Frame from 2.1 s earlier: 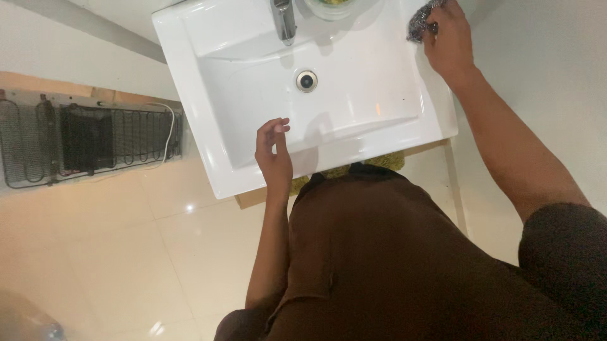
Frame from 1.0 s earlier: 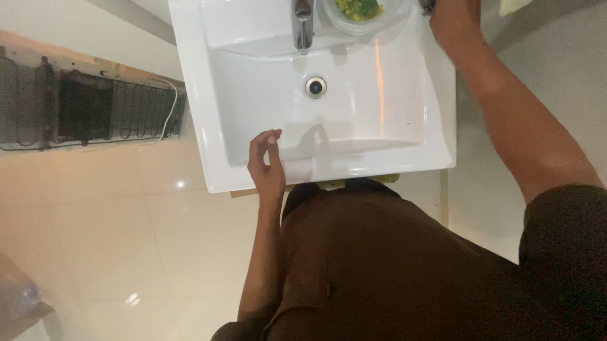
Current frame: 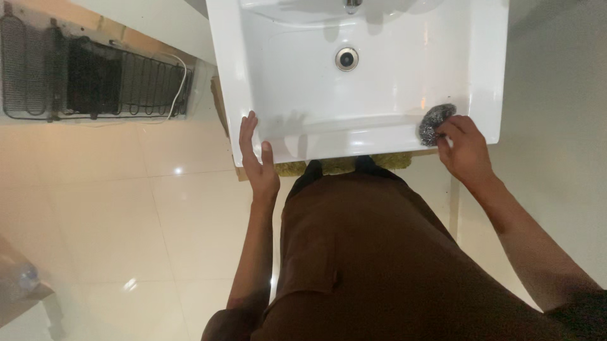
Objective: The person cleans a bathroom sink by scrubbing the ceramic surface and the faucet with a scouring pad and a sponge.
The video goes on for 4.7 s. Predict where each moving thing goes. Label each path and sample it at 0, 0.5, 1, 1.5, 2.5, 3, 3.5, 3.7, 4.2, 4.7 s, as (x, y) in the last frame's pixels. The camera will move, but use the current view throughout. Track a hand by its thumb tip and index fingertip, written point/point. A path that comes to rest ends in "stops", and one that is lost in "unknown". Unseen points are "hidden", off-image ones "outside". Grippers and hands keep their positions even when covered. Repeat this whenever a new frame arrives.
steel wool scouring pad: (435, 123) (366, 130) (287, 147) (253, 136) hidden hidden hidden outside outside outside
left hand: (265, 140)/(255, 117) (242, 153)/(233, 131) (231, 171)/(223, 161) (225, 170)/(207, 157) (228, 152)/(204, 133) (235, 142)/(217, 122) (248, 137)/(232, 117) (252, 134)/(238, 114) (256, 132)/(243, 112) (235, 140)/(220, 123)
right hand: (440, 138)/(441, 130) (376, 146)/(372, 138) (300, 159)/(293, 154) (264, 148)/(257, 142) unknown

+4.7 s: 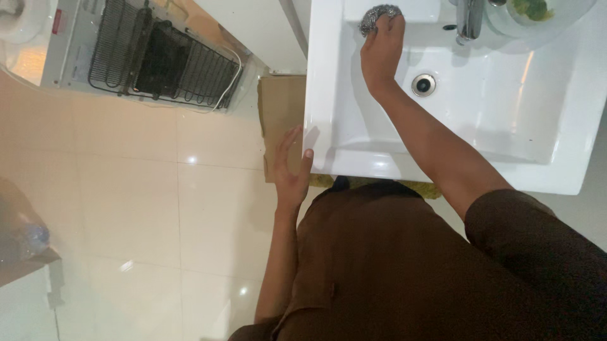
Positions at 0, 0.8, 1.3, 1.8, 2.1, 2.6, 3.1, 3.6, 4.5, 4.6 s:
steel wool scouring pad: (378, 19) (352, 43) (396, 55) (472, 53) (490, 65) (473, 111) (478, 142) (508, 116) (515, 131) (513, 135)
left hand: (309, 150)/(298, 130) (292, 141)/(279, 121) (303, 139)/(292, 119) (338, 136)/(331, 115) (355, 137)/(349, 115) (374, 145)/(370, 122) (385, 150)/(382, 127) (383, 150)/(379, 128) (391, 152)/(388, 130) (390, 151)/(387, 129)
right hand: (372, 32)/(378, 21) (356, 57)/(351, 49) (393, 68)/(394, 62) (460, 70)/(466, 59) (489, 76)/(497, 61) (470, 120)/(474, 115) (487, 145)/(487, 143) (522, 128)/(513, 118) (526, 142)/(522, 136) (526, 146)/(523, 141)

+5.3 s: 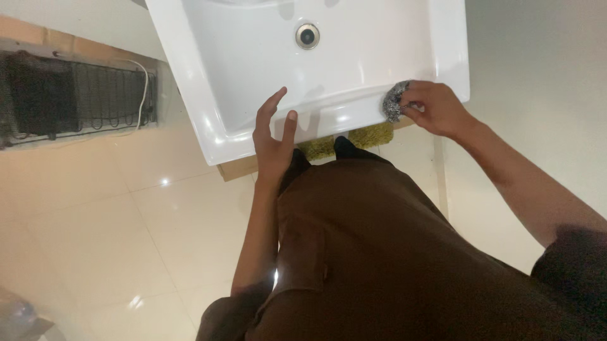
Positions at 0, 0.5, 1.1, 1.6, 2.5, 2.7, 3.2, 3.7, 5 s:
steel wool scouring pad: (396, 100) (335, 104) (280, 106) (237, 117) (273, 105) (280, 103) (341, 86) (384, 77) (360, 107)
left hand: (294, 111)/(284, 90) (248, 120)/(235, 97) (196, 141)/(187, 120) (182, 149)/(169, 130) (187, 142)/(174, 124) (197, 134)/(182, 116) (221, 125)/(204, 107) (231, 122)/(214, 102) (237, 120)/(221, 100)
right hand: (404, 109)/(406, 106) (346, 116)/(343, 109) (291, 116)/(288, 109) (246, 124)/(243, 115) (281, 102)/(281, 97) (290, 101)/(290, 93) (347, 84)/(349, 73) (387, 73)/(392, 62) (364, 120)/(368, 114)

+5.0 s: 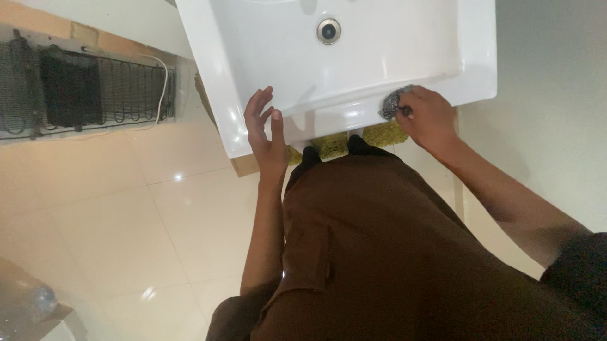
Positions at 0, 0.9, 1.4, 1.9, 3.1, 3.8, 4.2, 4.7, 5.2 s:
steel wool scouring pad: (396, 102) (272, 118) (254, 117) (257, 113) (298, 36) (358, 35) (350, 60) (339, 82) (322, 89)
left hand: (276, 111)/(260, 91) (229, 133)/(219, 115) (208, 136)/(198, 119) (207, 128)/(194, 111) (222, 92)/(207, 75) (228, 94)/(214, 76) (236, 97)/(221, 79) stops
right hand: (399, 115)/(404, 109) (279, 128)/(276, 121) (261, 124)/(258, 116) (264, 117)/(260, 107) (309, 35)/(303, 31) (368, 35)/(366, 30) (360, 58)/(358, 55) (348, 81)/(346, 75) (330, 89)/(327, 85)

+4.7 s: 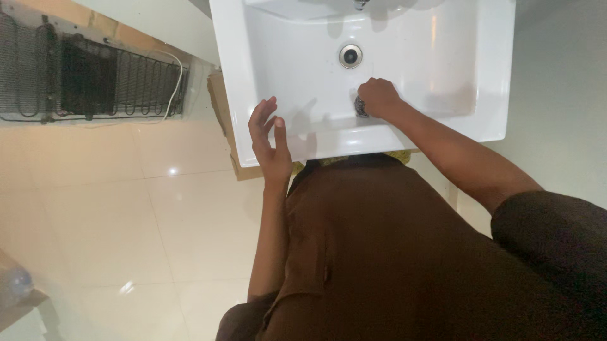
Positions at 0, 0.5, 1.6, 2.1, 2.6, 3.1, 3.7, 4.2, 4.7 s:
steel wool scouring pad: (361, 105) (344, 110) (302, 119) (329, 116) (395, 44) outside (447, 38) (456, 90) (456, 105)
left hand: (279, 119)/(265, 100) (278, 119)/(263, 101) (270, 126)/(256, 108) (277, 124)/(264, 106) (295, 111)/(283, 92) (305, 109)/(292, 89) (314, 104)/(304, 82) (314, 111)/(307, 89) (304, 122)/(298, 102)
right hand: (371, 105)/(369, 100) (353, 111)/(350, 107) (305, 126)/(311, 116) (336, 120)/(334, 113) (405, 47)/(406, 42) (442, 10)/(437, 1) (449, 55)/(446, 48) (458, 103)/(459, 100) (457, 117)/(461, 117)

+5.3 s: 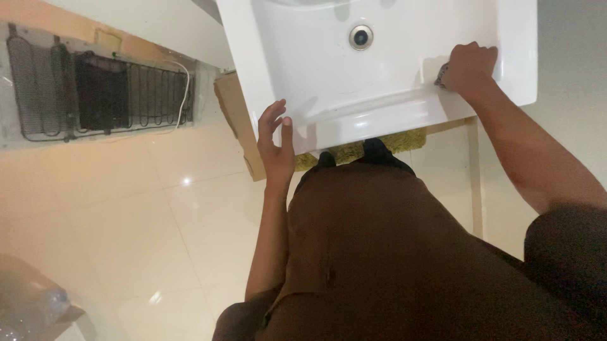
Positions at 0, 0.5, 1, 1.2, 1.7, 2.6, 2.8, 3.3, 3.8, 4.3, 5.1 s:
steel wool scouring pad: (444, 76) (372, 96) (294, 121) (281, 131) (311, 133) (451, 107) (485, 96) (506, 50) outside outside (363, 50)
left hand: (286, 119)/(279, 103) (270, 132)/(263, 116) (244, 136)/(240, 121) (250, 130)/(244, 114) (267, 122)/(261, 105) (297, 102)/(286, 83) (301, 94)/(290, 75) (307, 88)/(297, 70) (310, 88)/(300, 71) (307, 92)/(295, 77) (254, 113)/(241, 101)
right hand: (449, 79)/(461, 72) (374, 98)/(384, 83) (297, 127)/(306, 119) (287, 139)/(291, 131) (319, 146)/(317, 137) (445, 119)/(458, 114) (480, 109)/(492, 107) (504, 69)/(510, 65) (509, 16)/(514, 6) outside (371, 55)/(368, 54)

